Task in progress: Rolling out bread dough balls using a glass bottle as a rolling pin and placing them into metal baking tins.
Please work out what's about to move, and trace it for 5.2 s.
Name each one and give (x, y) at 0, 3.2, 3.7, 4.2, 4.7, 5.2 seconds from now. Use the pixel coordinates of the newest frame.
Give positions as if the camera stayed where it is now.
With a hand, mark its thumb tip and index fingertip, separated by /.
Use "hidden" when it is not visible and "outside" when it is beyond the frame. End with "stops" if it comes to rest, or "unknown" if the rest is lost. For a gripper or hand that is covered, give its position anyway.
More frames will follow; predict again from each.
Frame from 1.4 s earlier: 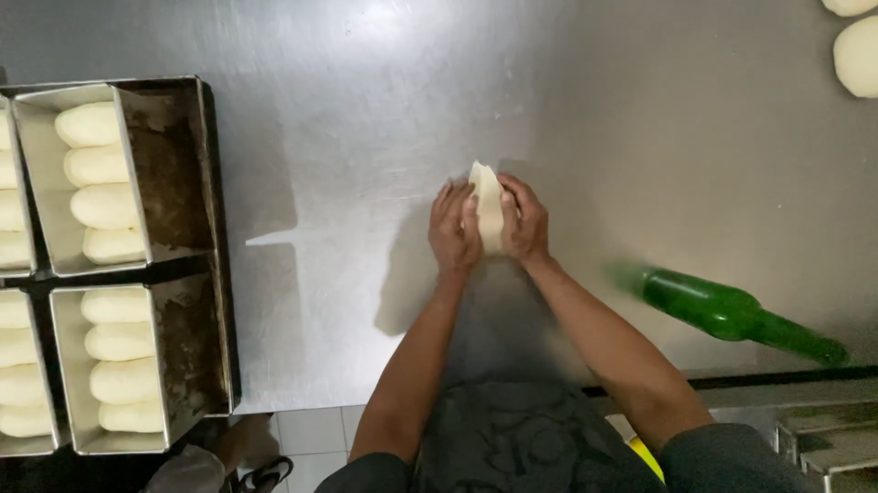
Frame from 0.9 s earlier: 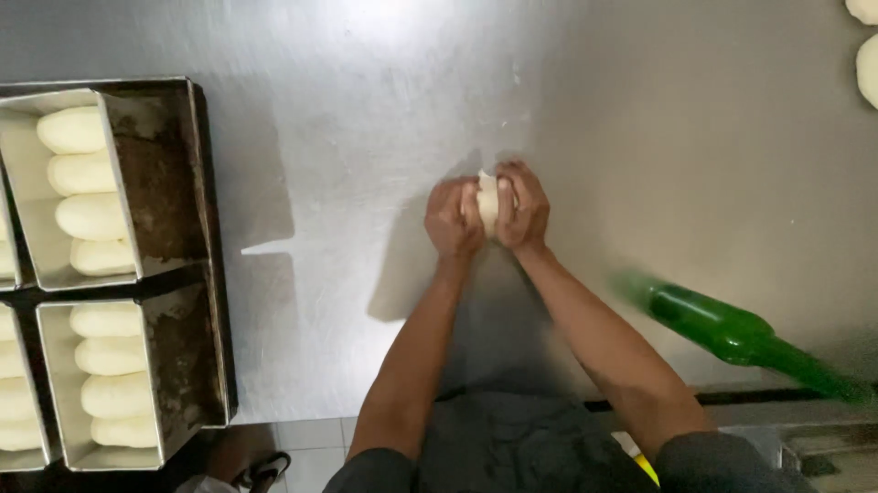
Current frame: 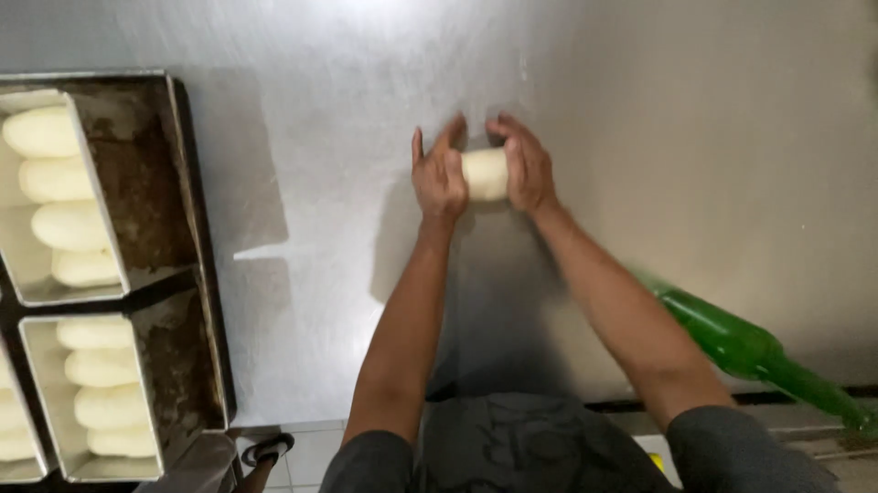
green glass bottle: (741, 349) (741, 349) (772, 411) (503, 392) (427, 374) (427, 374)
piece of pale bread dough: (486, 174) outside outside hidden hidden hidden
piece of pale bread dough: outside outside outside outside outside (439, 394)
left hand: (454, 162)/(461, 136) (518, 337)/(511, 319) (778, 425)/(771, 365) (524, 383)/(480, 353) (448, 392)/(410, 369) (403, 420)/(433, 395)

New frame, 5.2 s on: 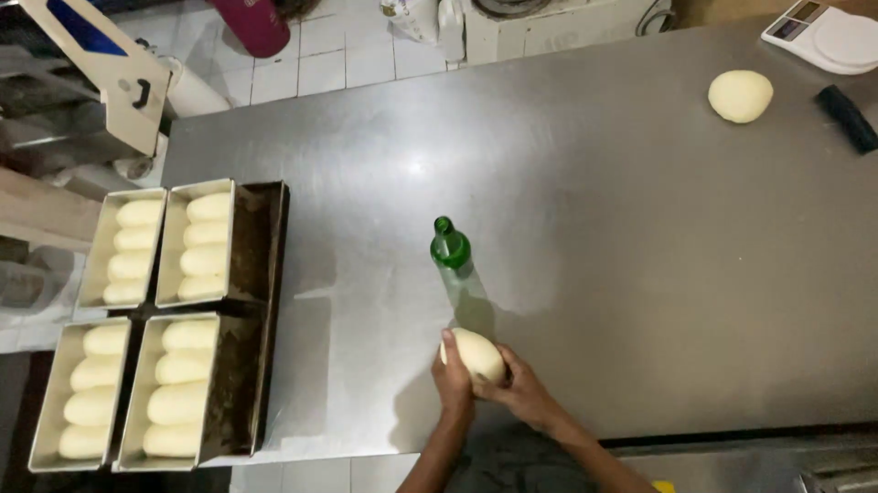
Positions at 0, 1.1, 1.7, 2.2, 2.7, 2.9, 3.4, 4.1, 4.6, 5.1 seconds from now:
green glass bottle: (450, 248) (450, 248) (450, 248) (450, 248) (451, 235) (448, 240) (449, 241) (449, 241) (474, 234) (518, 317)
piece of pale bread dough: (475, 356) (447, 368) (465, 385) (492, 387) (584, 266) (538, 299) (499, 320) (499, 329) (499, 317) (499, 317)
left hand: (444, 334)/(469, 338) (437, 340)/(452, 343) (462, 348)/(470, 360) (477, 341)/(483, 356) (483, 243)/(438, 217) (475, 244)/(440, 228) (506, 332)/(489, 302) (480, 319)/(446, 291) (490, 261)/(464, 229) (504, 347)/(497, 296)
right hand: (482, 384)/(485, 348) (482, 369)/(496, 340) (481, 400)/(488, 355) (502, 389)/(498, 380) (595, 282)/(619, 256) (517, 323)/(533, 286) (510, 338)/(507, 307) (506, 355)/(505, 319) (529, 351)/(537, 317) (521, 347)/(504, 308)

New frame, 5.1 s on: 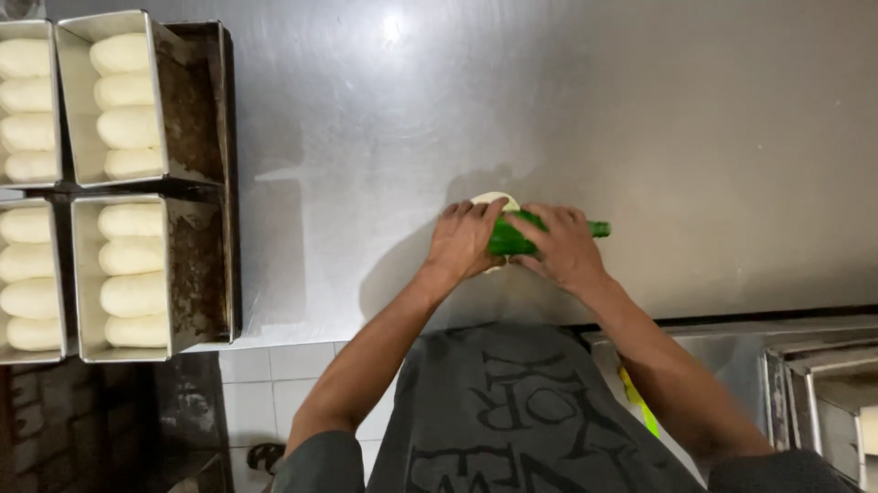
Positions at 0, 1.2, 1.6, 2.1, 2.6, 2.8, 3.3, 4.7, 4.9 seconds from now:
green glass bottle: (528, 233) (510, 159) (506, 148) (508, 124) (506, 111) (504, 106) (518, 199) (533, 150) (537, 121)
left hand: (505, 261)/(504, 202) (493, 180)/(483, 151) (488, 152)/(466, 134) (487, 122)/(475, 116) (486, 90)/(470, 108) (480, 76)/(471, 90) (505, 158)/(475, 128) (517, 173)/(509, 146) (519, 118)/(509, 107)
right hand: (523, 260)/(511, 217) (509, 167)/(505, 152) (507, 147)/(511, 133) (501, 127)/(507, 115) (500, 101)/(506, 106) (499, 88)/(505, 99) (516, 195)/(521, 183) (531, 144)/(534, 132) (535, 112)/(532, 110)

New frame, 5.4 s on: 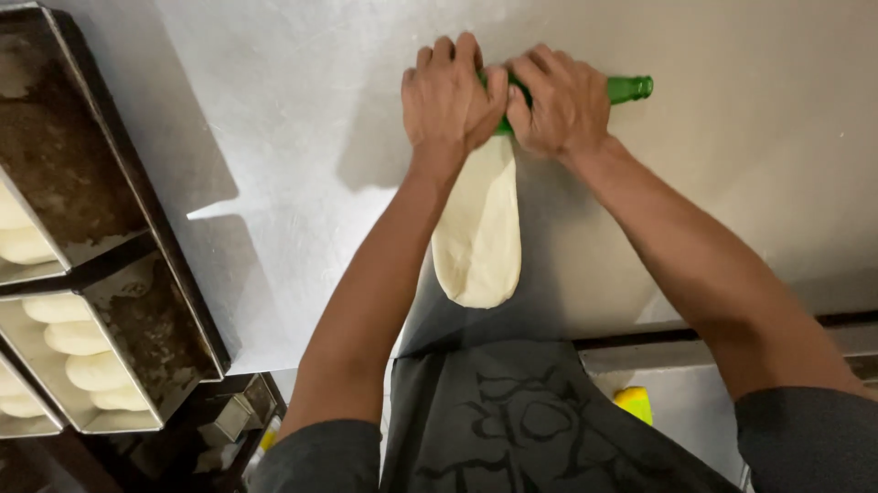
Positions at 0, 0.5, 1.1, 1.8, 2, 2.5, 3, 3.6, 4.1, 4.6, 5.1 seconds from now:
green glass bottle: (519, 101) (515, 93) (519, 306) (445, 127) (455, 195) (494, 346) (651, 325) (785, 314) stops
piece of pale bread dough: (479, 212) (479, 212) (479, 212) (479, 212) (479, 212) (479, 212) (479, 212) (484, 225) (485, 218) (483, 215) (481, 179)
left hand: (491, 68)/(473, 65) (463, 7)/(441, 38) (500, 306)/(484, 267) (397, 74)/(395, 91) (419, 114)/(405, 121) (470, 347)/(465, 293) (568, 350)/(568, 281) (484, 332)/(480, 292) (479, 309)/(484, 291) (503, 284)/(481, 249) (494, 232)/(484, 216)
right hand: (509, 85)/(511, 69) (494, 36)/(516, 59) (526, 313)/(519, 255) (432, 89)/(450, 87) (460, 158)/(469, 148) (505, 347)/(494, 300) (578, 304)/(602, 281) (518, 338)/(523, 284) (517, 310)/(495, 293) (511, 273)/(507, 256) (505, 219)/(500, 216)

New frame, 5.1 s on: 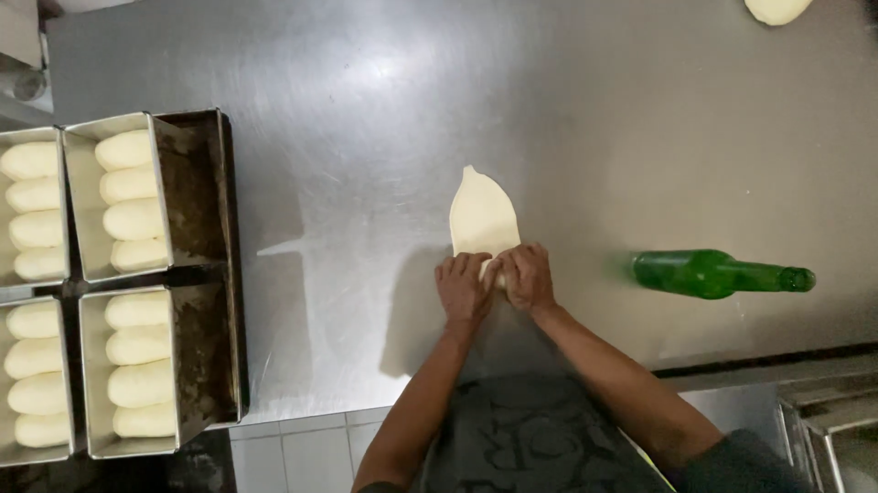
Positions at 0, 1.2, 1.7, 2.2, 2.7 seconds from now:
piece of pale bread dough: (484, 230) (480, 205) (480, 180) (477, 178) (462, 182)
left hand: (496, 266)/(488, 256) (445, 183)/(457, 179) (442, 156)/(456, 155) (461, 156)/(459, 140) (429, 288)/(409, 261)
right hand: (504, 260)/(500, 261) (509, 168)/(498, 163) (511, 135)/(496, 138) (493, 150)/(481, 135) (470, 204)/(447, 157)

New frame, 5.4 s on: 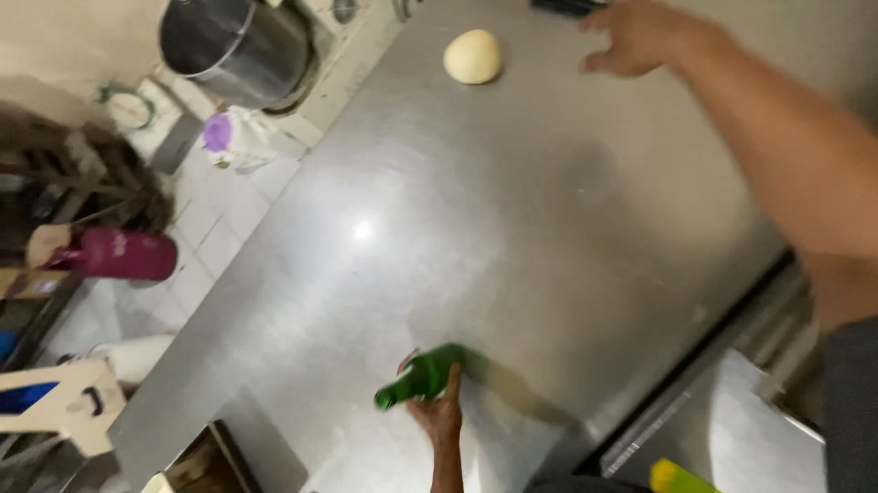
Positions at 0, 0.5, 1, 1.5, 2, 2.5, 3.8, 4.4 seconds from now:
green glass bottle: (423, 377) (347, 453) outside outside outside outside outside outside
piece of pale bread dough: (472, 56) (510, 70) (484, 100) (442, 458) outside (480, 485) (440, 421) (428, 432)
right hand: (588, 67)/(589, 28) (507, 59)/(541, 32) (463, 120)/(485, 85) outside/(415, 460) outside outside (434, 447)/(417, 411) (420, 486)/(405, 450)

